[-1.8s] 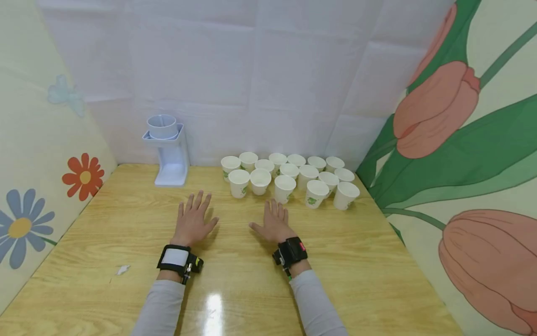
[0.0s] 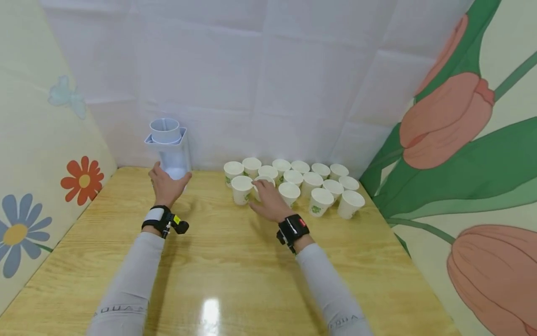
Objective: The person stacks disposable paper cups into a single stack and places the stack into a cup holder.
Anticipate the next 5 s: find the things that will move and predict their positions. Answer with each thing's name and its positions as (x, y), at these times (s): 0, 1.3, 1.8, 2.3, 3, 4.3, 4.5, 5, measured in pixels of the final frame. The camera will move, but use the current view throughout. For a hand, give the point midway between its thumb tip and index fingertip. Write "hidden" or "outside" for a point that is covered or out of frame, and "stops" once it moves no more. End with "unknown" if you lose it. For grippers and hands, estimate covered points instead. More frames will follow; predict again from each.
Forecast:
light blue plastic cup holder: (170, 152) (169, 153) (169, 154) (169, 156) (165, 168) (159, 188) stops
white paper cup with green logo: (242, 189) (236, 191) (237, 191) (237, 194) (239, 202) (233, 227) stops
left hand: (185, 168) (181, 158) (181, 159) (183, 162) (179, 173) (176, 194) stops
right hand: (261, 192) (247, 186) (247, 186) (247, 187) (248, 198) (241, 226) stops

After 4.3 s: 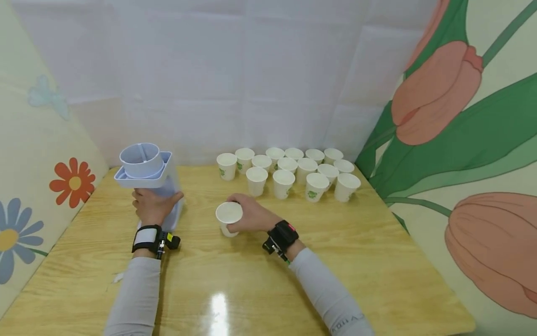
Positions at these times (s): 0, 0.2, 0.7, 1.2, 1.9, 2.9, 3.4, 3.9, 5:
left hand: (170, 189) (169, 189) (170, 189) (169, 189) (167, 194) (214, 209) (241, 210) (250, 211) (249, 212)
right hand: (237, 217) (237, 217) (237, 217) (237, 217) (238, 216) (256, 184) (257, 174) (257, 178) (256, 179)

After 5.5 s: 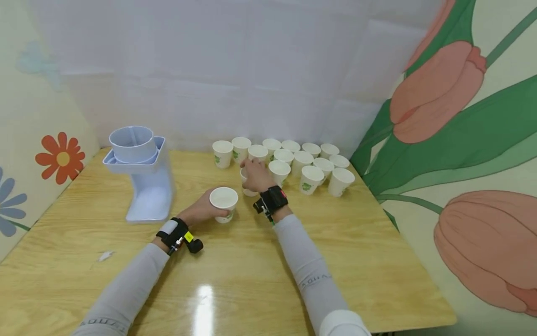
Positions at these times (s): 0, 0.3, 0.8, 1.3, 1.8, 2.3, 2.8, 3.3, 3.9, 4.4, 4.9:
white paper cup with green logo: (248, 181) (243, 174) (225, 177) (222, 185) (222, 192) (222, 195) (222, 197) stops
right hand: (253, 175) (248, 169) (230, 171) (224, 181) (225, 189) (224, 189) (226, 194) (224, 192) (221, 157) (222, 146) (222, 150)

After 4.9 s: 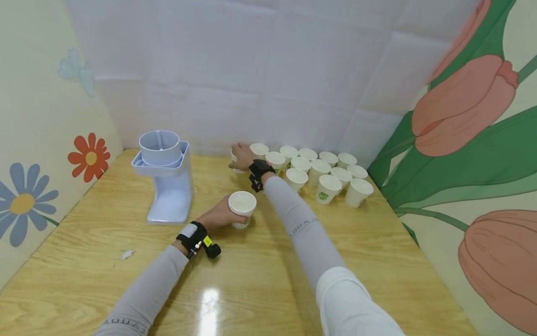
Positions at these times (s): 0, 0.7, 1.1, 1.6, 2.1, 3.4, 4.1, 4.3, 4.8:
white paper cup with green logo: (237, 159) (236, 164) (242, 173) (249, 180) (252, 183) (262, 174) (252, 185) (250, 189) (248, 194)
right hand: (240, 155) (242, 158) (247, 167) (254, 177) (258, 182) (263, 165) (253, 176) (250, 183) (249, 189)

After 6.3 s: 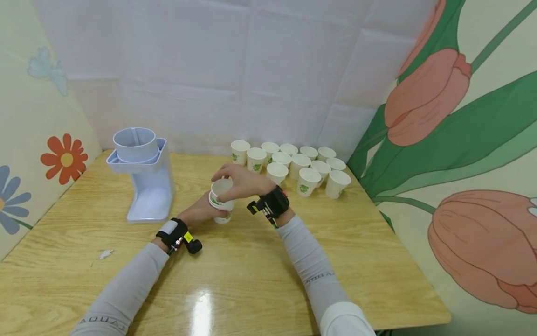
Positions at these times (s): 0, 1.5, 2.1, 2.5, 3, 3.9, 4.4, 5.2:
white paper cup with green logo: (240, 151) (240, 151) (240, 151) (240, 151) (234, 152) (236, 156) (228, 154) (227, 164)
right hand: (225, 191) (223, 198) (225, 170) (233, 152) (245, 148) (246, 150) (240, 151) (238, 164)

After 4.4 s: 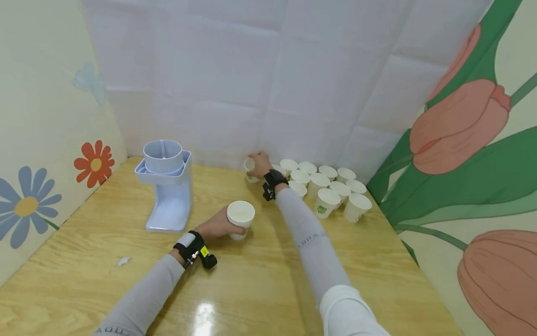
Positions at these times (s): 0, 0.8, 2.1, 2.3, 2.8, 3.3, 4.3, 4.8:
white paper cup with green logo: (251, 170) (249, 181) (257, 180) (261, 177) (253, 192) (246, 206) (242, 212) (241, 214)
right hand: (259, 164) (257, 178) (263, 174) (263, 171) (256, 184) (249, 198) (243, 205) (242, 210)

